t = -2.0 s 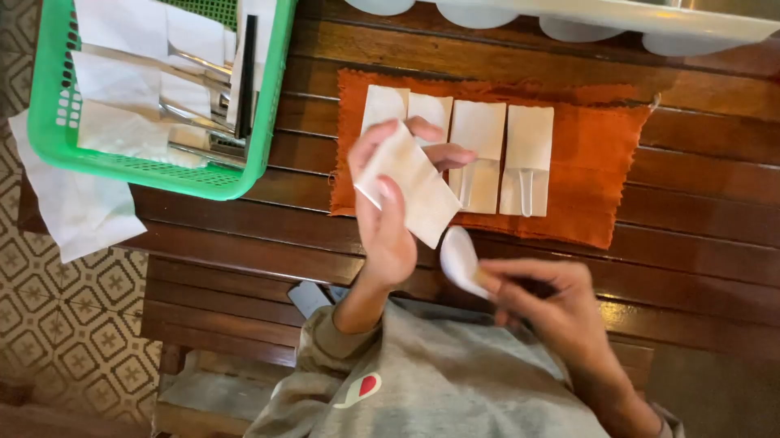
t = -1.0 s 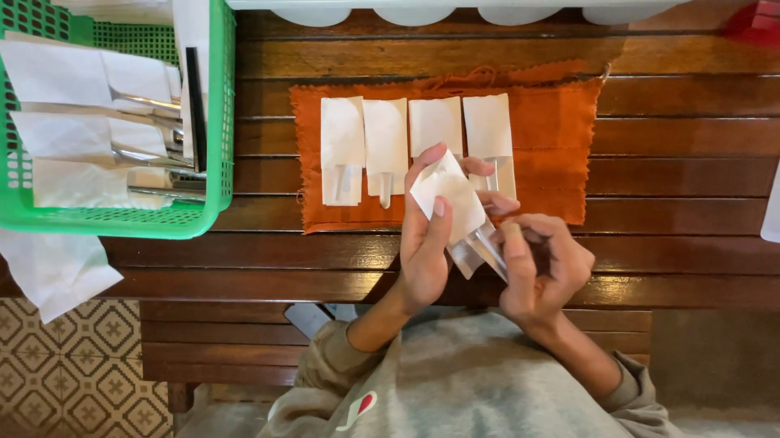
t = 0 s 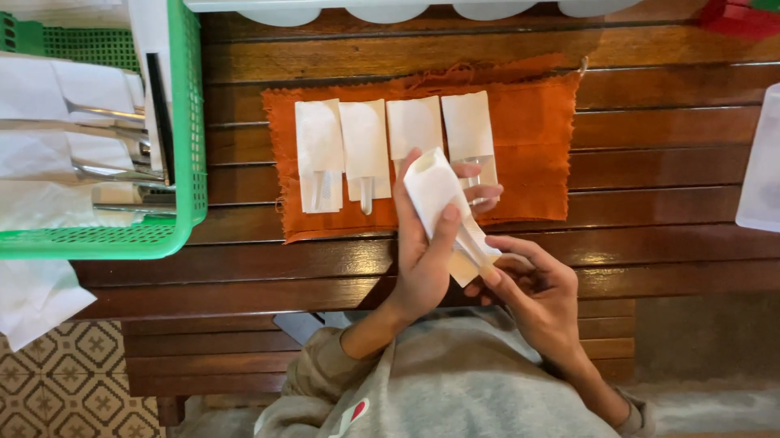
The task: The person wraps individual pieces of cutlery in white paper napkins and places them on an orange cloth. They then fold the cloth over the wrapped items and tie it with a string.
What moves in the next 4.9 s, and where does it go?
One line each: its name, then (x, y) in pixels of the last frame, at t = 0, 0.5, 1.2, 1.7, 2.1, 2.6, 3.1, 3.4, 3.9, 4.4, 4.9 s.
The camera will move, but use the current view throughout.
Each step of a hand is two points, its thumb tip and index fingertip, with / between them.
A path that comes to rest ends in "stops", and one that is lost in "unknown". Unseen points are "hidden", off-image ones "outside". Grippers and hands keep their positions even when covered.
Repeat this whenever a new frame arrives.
white paper napkin sleeve: (445, 213) (529, 229) (521, 148) (514, 146) (501, 136) stops
white plastic soup spoon: (470, 247) (541, 257) (528, 174) (523, 168) stops
white paper napkin sleeve: hidden hidden hidden hidden hidden hidden outside outside outside outside (224, 171)
left hand: (451, 207)/(423, 152) (544, 223)/(545, 181) (563, 193)/(552, 201) (542, 232)/(557, 213) (492, 318)/(526, 311) (250, 252)/(257, 242) (232, 232)/(236, 229) (225, 230)/(228, 226) (234, 237)/(238, 230) (232, 236)/(237, 230) (254, 335)/(242, 204)
right hand: (486, 273)/(485, 242) (547, 296)/(562, 281) (546, 200)/(538, 199) (525, 189)/(531, 187) (512, 189)/(527, 189) (541, 193)/(539, 184) (66, 2)/outside outside outside outside (333, 259)/(330, 239)

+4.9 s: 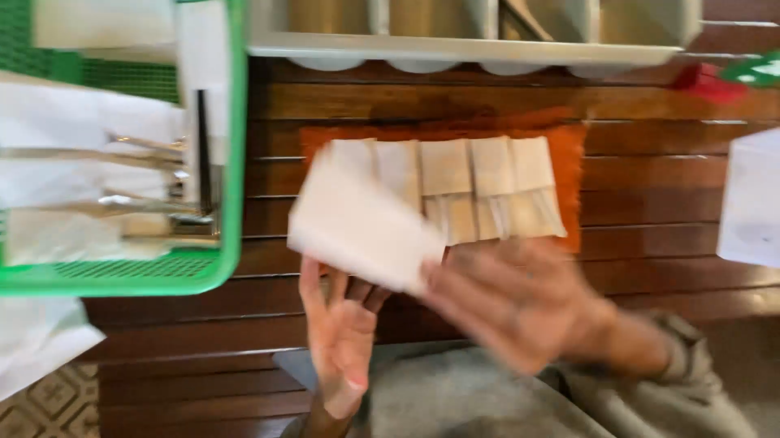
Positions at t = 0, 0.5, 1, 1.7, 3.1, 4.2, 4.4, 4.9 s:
white paper napkin sleeve: (363, 227) (372, 307) (347, 281) (349, 265) (445, 274) (510, 282) (529, 268) (531, 263)
napkin-wrapped spoon: (353, 156) (353, 156) (353, 156) (339, 190) stops
napkin-wrapped spoon: (446, 189) (446, 189) (446, 189) (446, 189) (449, 190) (428, 194) stops
left hand: (358, 384)/(312, 248) (362, 297)/(377, 277) (383, 265)/(353, 253) (361, 254)/(351, 247) (446, 292)/(436, 242) (503, 270)/(500, 242) (496, 254)/(524, 237) (516, 248)/(531, 226)
right hand: (437, 307)/(430, 287) (599, 217)/(599, 232) (387, 149)/(382, 139) (333, 155)/(341, 149) (431, 141)/(442, 143) (493, 146)/(495, 132) (494, 149)/(497, 143) (485, 153)/(494, 148)

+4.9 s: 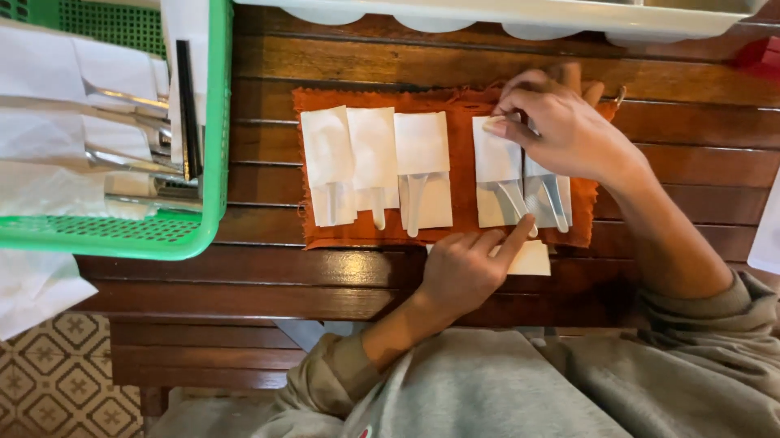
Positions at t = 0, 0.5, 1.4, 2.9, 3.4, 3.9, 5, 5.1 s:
white paper napkin sleeve: (548, 192) (548, 192) (552, 170) (534, 163) stops
white plastic soup spoon: (553, 197) (553, 197) (553, 195) (535, 197) stops
white paper napkin sleeve: (524, 258) (533, 250) (555, 270) (401, 293) (322, 284) (362, 286) (415, 165) (423, 170)
white plastic soup spoon: outside outside outside outside outside outside (563, 160) (535, 220)
left hand: (514, 237)/(532, 216) (518, 230)/(530, 216) (556, 249)/(559, 221) (416, 297)/(451, 264) (326, 285)/(366, 261) (348, 276)/(397, 231) (394, 143)/(376, 72) (404, 150)/(389, 81)
right hand: (492, 130)/(503, 125) (497, 137)/(502, 122) (554, 130)/(559, 111) (557, 110)/(554, 109) outside outside (634, 185)/(639, 185) (586, 260)/(601, 242)

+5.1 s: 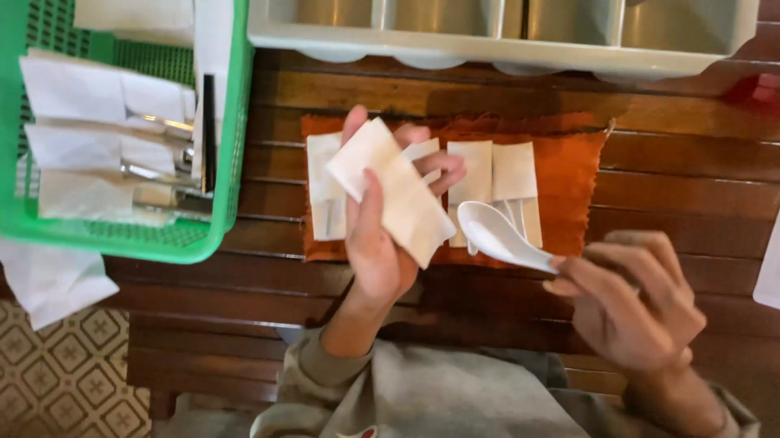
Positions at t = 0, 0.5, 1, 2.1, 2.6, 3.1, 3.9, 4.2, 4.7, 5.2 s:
white paper napkin sleeve: (391, 191) (428, 223) (441, 222) (464, 206) (466, 199) (473, 209) (506, 261) (554, 281) (574, 269) (574, 236)
white plastic soup spoon: (506, 242) (492, 285) (508, 298) (538, 284) (532, 268) (528, 264) (534, 322) (564, 348) (571, 327) (571, 291)
left hand: (370, 173)/(365, 114) (420, 218)/(414, 153) (422, 196)/(425, 147) (460, 207)/(456, 166) (472, 212)/(476, 175) (463, 216)/(486, 183) (537, 258)/(540, 239) (584, 279)/(593, 274) (599, 292)/(610, 287) (567, 285)/(578, 295)
right hand: (550, 282)/(566, 265) (529, 326)/(536, 302) (549, 344)/(554, 322) (559, 320)/(571, 309) (548, 306)/(561, 286) (553, 298)/(564, 286) (535, 318)/(542, 305) (536, 352)/(572, 338) (582, 341)/(582, 317) (574, 306)/(581, 282)

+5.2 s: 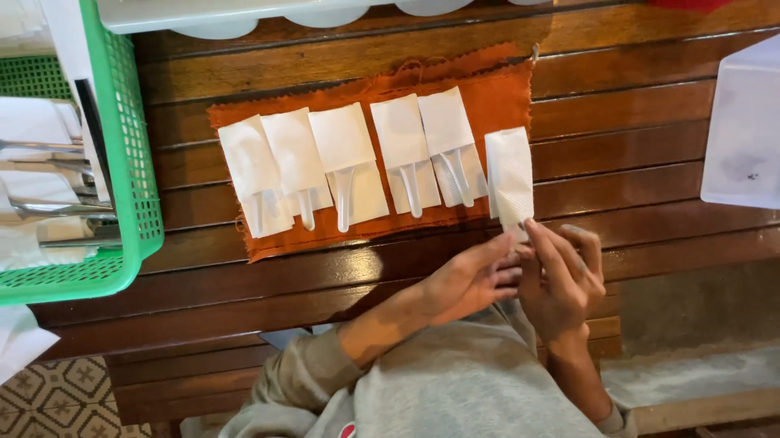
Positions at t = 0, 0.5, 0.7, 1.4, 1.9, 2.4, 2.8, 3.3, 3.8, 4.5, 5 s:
white paper napkin sleeve: (511, 176) (494, 143) (491, 137) (438, 139) (430, 140) (437, 136) (440, 138) (426, 140) (424, 140) (437, 139) (449, 138)
white plastic soup spoon: (518, 234) (504, 194) (502, 182) (464, 185) (437, 186) (450, 183) (448, 183) (444, 183) (441, 182) (456, 180) (470, 177)
left hand: (512, 228)/(534, 235) (397, 290)/(441, 281) (407, 288)/(441, 279) (400, 286)/(432, 277) (403, 284)/(433, 248) (404, 221)/(452, 190) (406, 223)/(454, 193) (402, 219)/(456, 193) (407, 213)/(461, 197) (407, 212)/(468, 197) (400, 237)/(476, 244)
right hand: (522, 248)/(526, 222) (502, 191)/(503, 176) (506, 190)/(509, 170) (453, 191)/(457, 176) (439, 195)/(442, 180) (446, 197)/(451, 177) (472, 186)/(470, 170) (458, 179)/(463, 176) (442, 191)/(447, 179) (459, 196)/(459, 181) (473, 192)/(476, 180)

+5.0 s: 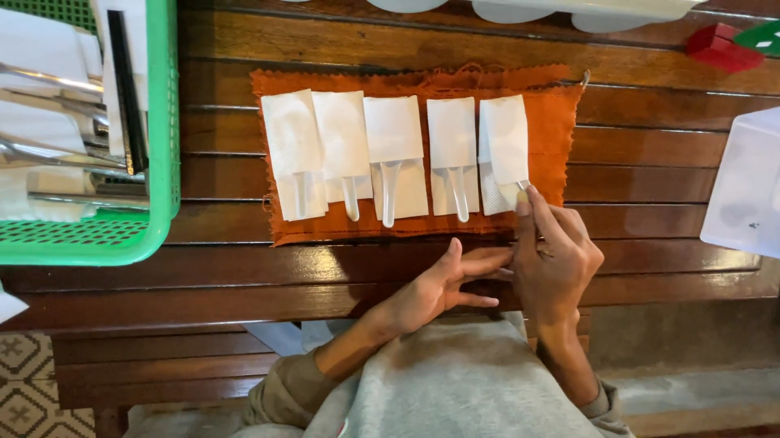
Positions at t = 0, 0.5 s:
white paper napkin sleeve: (507, 144) (527, 143)
white plastic soup spoon: (522, 186) (547, 192)
left hand: (458, 237)/(517, 252) (491, 273)/(527, 286)
right hand: (522, 201)/(528, 189) (557, 205)/(556, 196)

